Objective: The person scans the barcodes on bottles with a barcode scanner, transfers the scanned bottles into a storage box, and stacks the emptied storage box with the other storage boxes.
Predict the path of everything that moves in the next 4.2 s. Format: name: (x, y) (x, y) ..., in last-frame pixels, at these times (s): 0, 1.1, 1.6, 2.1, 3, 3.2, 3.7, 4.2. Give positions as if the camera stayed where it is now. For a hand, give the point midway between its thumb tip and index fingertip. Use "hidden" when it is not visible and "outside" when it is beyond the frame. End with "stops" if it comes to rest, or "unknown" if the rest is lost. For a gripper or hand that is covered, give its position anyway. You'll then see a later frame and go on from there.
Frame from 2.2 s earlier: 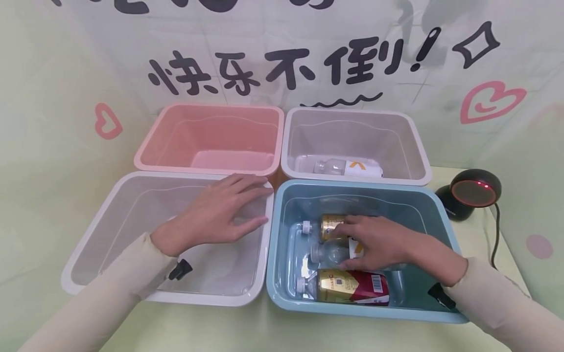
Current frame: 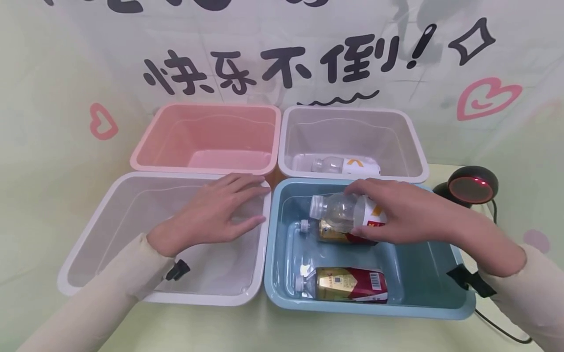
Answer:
clear bottle with white and orange label: (361, 212) (439, 192) (461, 190) (482, 192) (490, 203) (488, 200) (487, 198) (483, 199)
right hand: (342, 217) (421, 186) (448, 178) (471, 179) (491, 188) (488, 187) (482, 185) (479, 186)

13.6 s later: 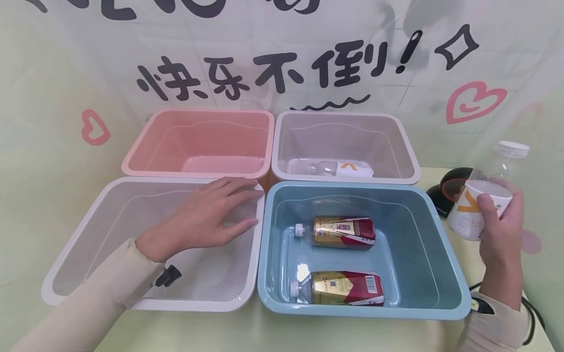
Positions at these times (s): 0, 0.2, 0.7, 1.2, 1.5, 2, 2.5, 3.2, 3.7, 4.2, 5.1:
clear bottle with white and orange label: (486, 193) (486, 193) (485, 191) (484, 190) (482, 191) (479, 192) (475, 192) (472, 193) (477, 196) (480, 194) (476, 194)
right hand: (477, 187) (476, 186) (477, 186) (474, 186) (475, 186) (478, 186) (471, 187) (465, 190) (471, 193) (475, 192) (467, 190)

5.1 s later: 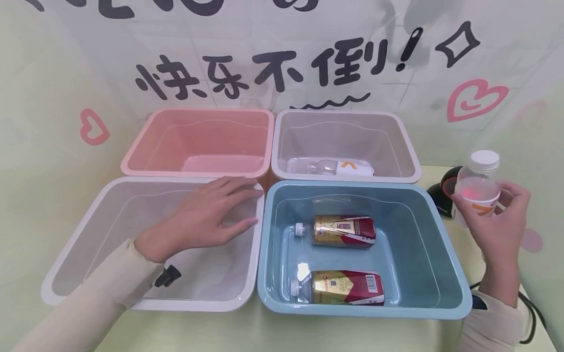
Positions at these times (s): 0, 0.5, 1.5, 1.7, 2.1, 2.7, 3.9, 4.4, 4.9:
clear bottle with white and orange label: (477, 193) (472, 192) (465, 172) (460, 160) (441, 144) (396, 125) (351, 133) (339, 160) (339, 160)
right hand: (468, 189) (463, 188) (459, 168) (451, 156) (427, 138) (382, 125) (343, 132) (346, 136) (349, 154)

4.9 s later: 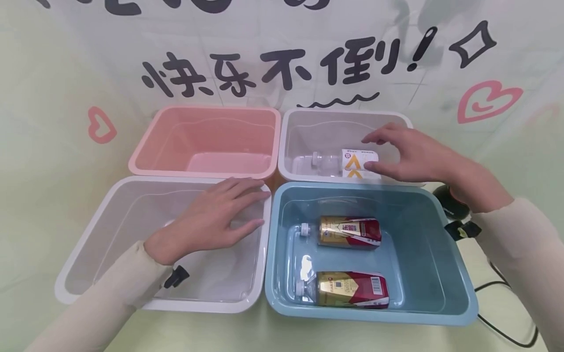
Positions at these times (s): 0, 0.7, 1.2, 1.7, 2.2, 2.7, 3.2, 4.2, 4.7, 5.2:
gold and red labeled bottle: (342, 231) (342, 231) (342, 231) (342, 231) (340, 231) (340, 232) (336, 238) (335, 240) (336, 239) (342, 232)
right hand: (357, 157) (347, 184) (326, 214) (316, 229) (319, 237) (320, 237) (316, 241) (313, 242) (315, 242) (322, 235)

